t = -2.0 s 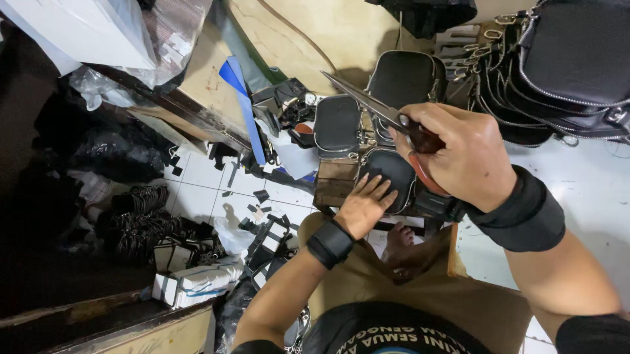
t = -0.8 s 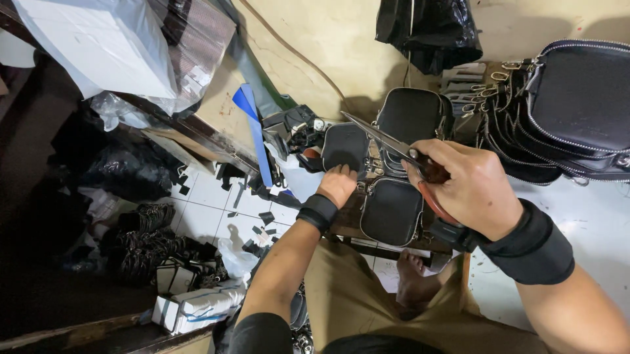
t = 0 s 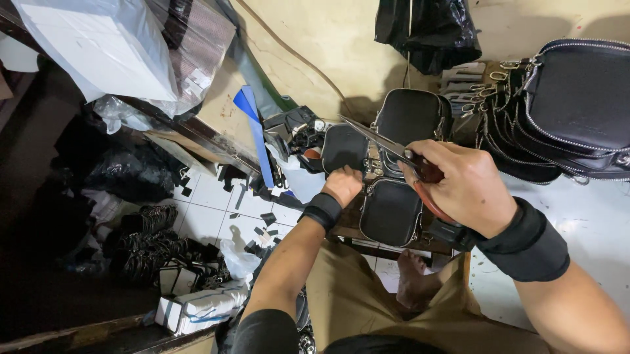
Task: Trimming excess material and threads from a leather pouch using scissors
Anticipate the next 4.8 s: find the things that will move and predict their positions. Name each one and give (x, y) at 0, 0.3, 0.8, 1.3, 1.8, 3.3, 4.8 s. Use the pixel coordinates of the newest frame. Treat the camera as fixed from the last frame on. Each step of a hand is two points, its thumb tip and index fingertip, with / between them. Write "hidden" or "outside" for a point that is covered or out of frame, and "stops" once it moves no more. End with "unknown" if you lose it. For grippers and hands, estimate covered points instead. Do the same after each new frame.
large scissors with orange-red handles: (408, 155) (406, 154) (409, 159) (398, 180) (376, 215) (383, 207) (364, 229)
black leather zip pouch with white backing: (345, 148) (344, 147) (332, 188) (314, 337) outside outside outside
left hand: (354, 176)/(351, 176) (352, 174)/(351, 173) (290, 192)/(291, 184) (296, 242)/(302, 228) (271, 263)/(280, 247) (275, 269)/(280, 248) (278, 258)/(286, 243)
right hand: (410, 168)/(410, 153) (409, 173)/(406, 152) (399, 175)/(413, 155) (385, 211)/(382, 198) (374, 232)/(394, 213) (407, 212)/(389, 190) (391, 235)/(366, 213)

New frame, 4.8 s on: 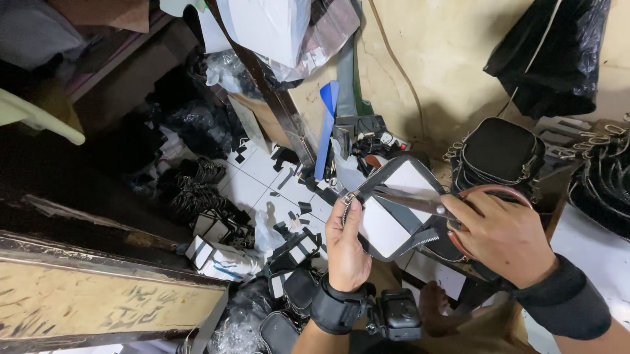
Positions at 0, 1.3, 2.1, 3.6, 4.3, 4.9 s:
large scissors with orange-red handles: (438, 207) (460, 183) (474, 182) (440, 200) (437, 206) (457, 195)
black leather zip pouch with white backing: (396, 207) (397, 209) (405, 210) (339, 188) (344, 189) (338, 186)
left hand: (355, 205)/(366, 195) (350, 198)/(361, 193) (363, 204)/(373, 192) (358, 217)/(342, 196) (367, 221)/(353, 197) (354, 212)/(342, 190)
right hand: (461, 221)/(448, 192) (450, 200)/(465, 172) (450, 198)/(452, 180) (457, 210)/(451, 185) (450, 211)/(446, 187) (449, 202)/(467, 196)

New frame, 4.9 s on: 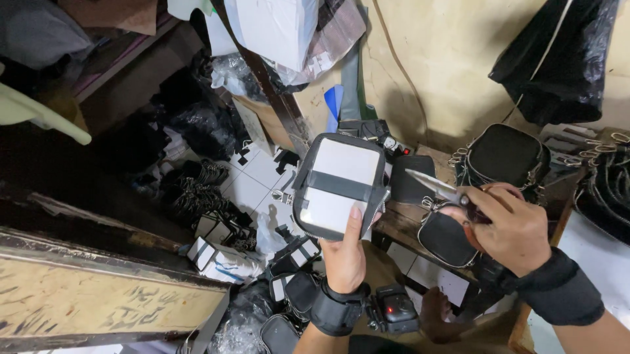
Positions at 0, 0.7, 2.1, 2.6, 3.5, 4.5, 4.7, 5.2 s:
large scissors with orange-red handles: (459, 198) (431, 215) (454, 200) (436, 207) (464, 196) (509, 165) (508, 162) (508, 171)
black leather zip pouch with white backing: (340, 187) (329, 188) (362, 194) (383, 199) (374, 187) (420, 224) (429, 222) (429, 238)
left hand: (356, 213)/(344, 191) (355, 212)/(351, 200) (378, 229)/(375, 207) (395, 234)/(395, 214) (381, 214)/(397, 214) (394, 221)/(393, 214) (406, 216)/(403, 210) (390, 201)/(391, 187)
right hand: (451, 204)/(469, 199) (437, 222)/(442, 200) (438, 219)/(451, 199) (418, 235)/(438, 204) (445, 205)/(455, 190) (485, 179)/(503, 163) (484, 177)/(502, 162) (486, 182)/(503, 165)

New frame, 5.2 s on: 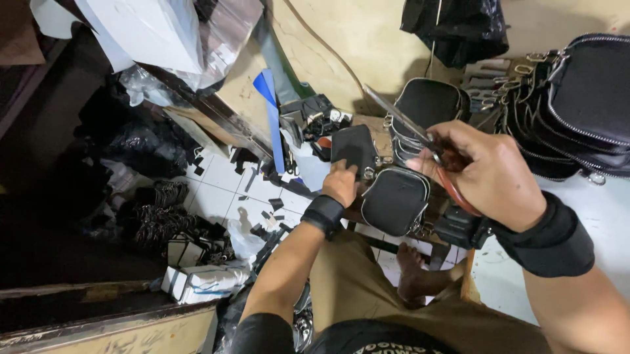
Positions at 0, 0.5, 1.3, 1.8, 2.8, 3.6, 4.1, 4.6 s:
large scissors with orange-red handles: (433, 148) (433, 150) (404, 160) (378, 202) (368, 206) (369, 204) (375, 195) (374, 194)
left hand: (355, 184)/(352, 170) (353, 172)/(353, 159) (323, 224)/(323, 204) (289, 213)/(293, 203) (292, 217)/(299, 209) (295, 220)/(302, 213) (290, 218)/(296, 208) (292, 218)/(275, 202)
right hand: (414, 165)/(427, 142) (416, 168)/(431, 145) (392, 182)/(397, 170) (370, 225)/(378, 190) (382, 210)/(370, 199) (381, 210)/(371, 196) (388, 201)/(373, 188) (394, 204)/(380, 182)

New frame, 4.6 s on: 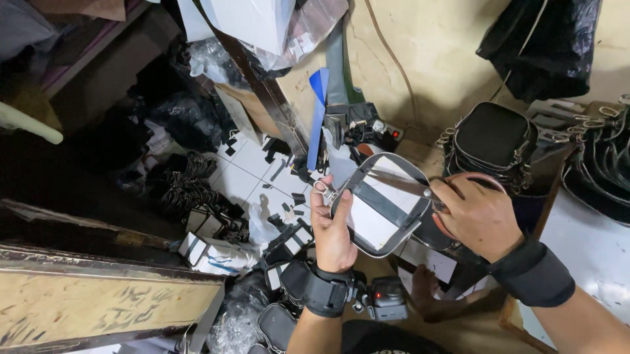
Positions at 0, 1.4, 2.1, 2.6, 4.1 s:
large scissors with orange-red handles: (427, 192) (431, 193) (431, 196) (426, 197) (485, 160)
black leather zip pouch with white backing: (382, 204) (389, 208) (388, 208) (389, 210) (411, 182)
left hand: (348, 196)/(332, 179) (356, 203)/(355, 199) (362, 207)/(355, 200) (364, 208)/(358, 200) (414, 214)/(416, 209)
right hand: (444, 205)/(437, 181) (450, 204)/(440, 180) (452, 207)/(440, 176) (445, 206)/(434, 177) (449, 169)/(462, 153)

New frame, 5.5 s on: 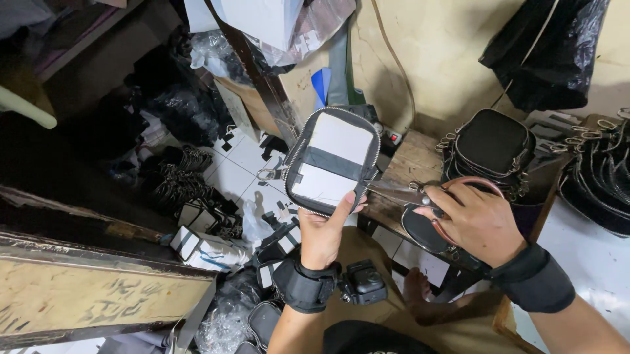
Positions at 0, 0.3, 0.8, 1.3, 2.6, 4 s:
large scissors with orange-red handles: (421, 198) (421, 199) (417, 204) (424, 202) (436, 200) (460, 180)
black leather zip pouch with white backing: (332, 162) (333, 164) (329, 167) (329, 168) (335, 174) (402, 192)
left hand: (350, 199)/(344, 182) (352, 200)/(347, 186) (348, 203)/(334, 181) (350, 205)/(339, 183) (352, 209)/(345, 186) (396, 231)/(397, 207)
right hand: (427, 210)/(430, 188) (427, 206)/(432, 187) (426, 215)/(422, 190) (433, 207)/(430, 186) (448, 201)/(446, 182) (442, 193)/(444, 171)

